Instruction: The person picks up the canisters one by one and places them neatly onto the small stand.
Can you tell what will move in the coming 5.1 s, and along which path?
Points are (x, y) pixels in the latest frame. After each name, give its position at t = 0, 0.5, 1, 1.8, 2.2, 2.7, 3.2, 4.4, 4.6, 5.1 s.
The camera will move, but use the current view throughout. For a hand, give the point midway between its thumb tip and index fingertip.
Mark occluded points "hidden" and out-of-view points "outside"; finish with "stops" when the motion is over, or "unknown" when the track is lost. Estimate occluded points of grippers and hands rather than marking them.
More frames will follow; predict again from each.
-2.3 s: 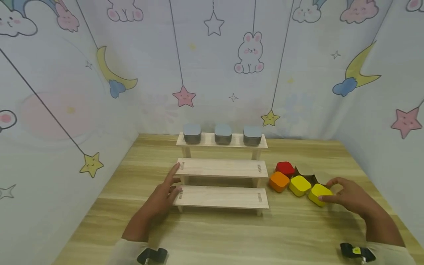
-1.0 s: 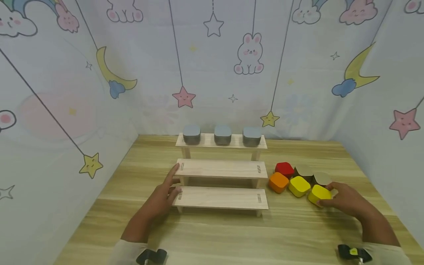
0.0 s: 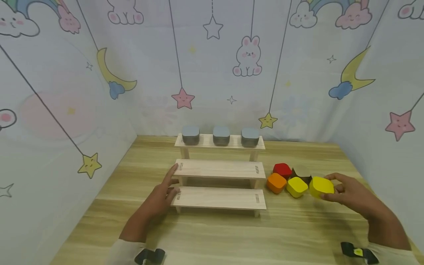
yellow square canister: (321, 188) (313, 177) (301, 168) (249, 158) (231, 153) (214, 152) (196, 159) (189, 162) stops
right hand: (314, 186) (308, 173) (296, 166) (245, 158) (227, 153) (210, 152) (192, 159) (186, 163) stops

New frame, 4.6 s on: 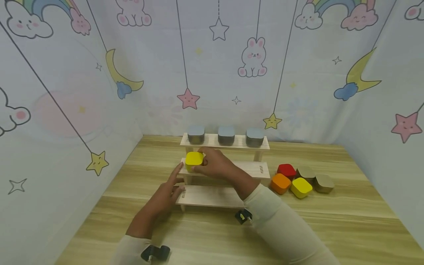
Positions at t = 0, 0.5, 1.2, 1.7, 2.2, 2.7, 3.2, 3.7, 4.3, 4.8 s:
right hand: (190, 161) (193, 162) (212, 167) (235, 173) (251, 181) (269, 179) (286, 175) (296, 182) (296, 186) (295, 186)

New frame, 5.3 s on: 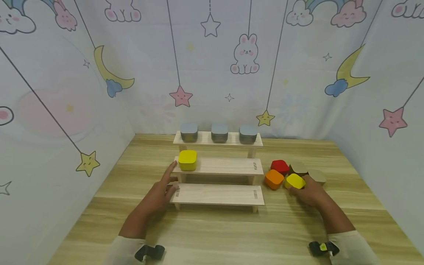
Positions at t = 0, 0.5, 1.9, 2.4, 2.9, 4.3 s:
yellow square canister: (295, 183) (298, 179) (286, 162) (268, 160) (250, 158) (220, 159)
right hand: (290, 183) (292, 180) (280, 161) (262, 161) (244, 160) (216, 159)

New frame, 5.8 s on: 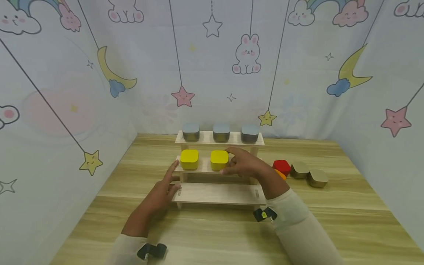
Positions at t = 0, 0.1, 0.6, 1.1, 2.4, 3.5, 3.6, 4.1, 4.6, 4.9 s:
right hand: (218, 160) (219, 162) (231, 167) (245, 173) (268, 175) (267, 174) (267, 174) (267, 177) (268, 175) (269, 173)

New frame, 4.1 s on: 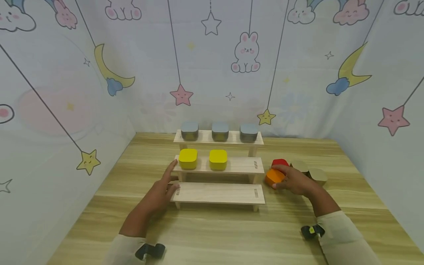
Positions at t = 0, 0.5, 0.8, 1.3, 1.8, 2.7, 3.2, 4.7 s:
orange square canister: (274, 177) (275, 177) (276, 174) (280, 168) (279, 162) (257, 159) (250, 160) (249, 160)
right hand: (266, 176) (267, 175) (268, 172) (272, 166) (272, 157) (249, 156) (243, 157) (244, 157)

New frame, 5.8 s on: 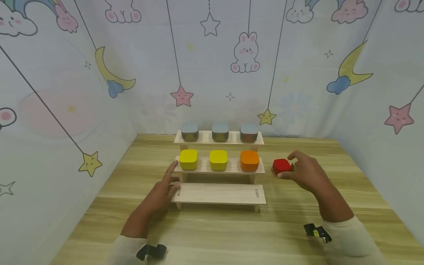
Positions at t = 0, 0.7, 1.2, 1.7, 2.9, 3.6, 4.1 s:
gold square canister: (317, 178) (317, 178) (317, 178) (317, 178) (318, 177) (322, 170) (320, 159)
right hand: (279, 167) (304, 165) (313, 171) (317, 176) (317, 176) (319, 167) (313, 160)

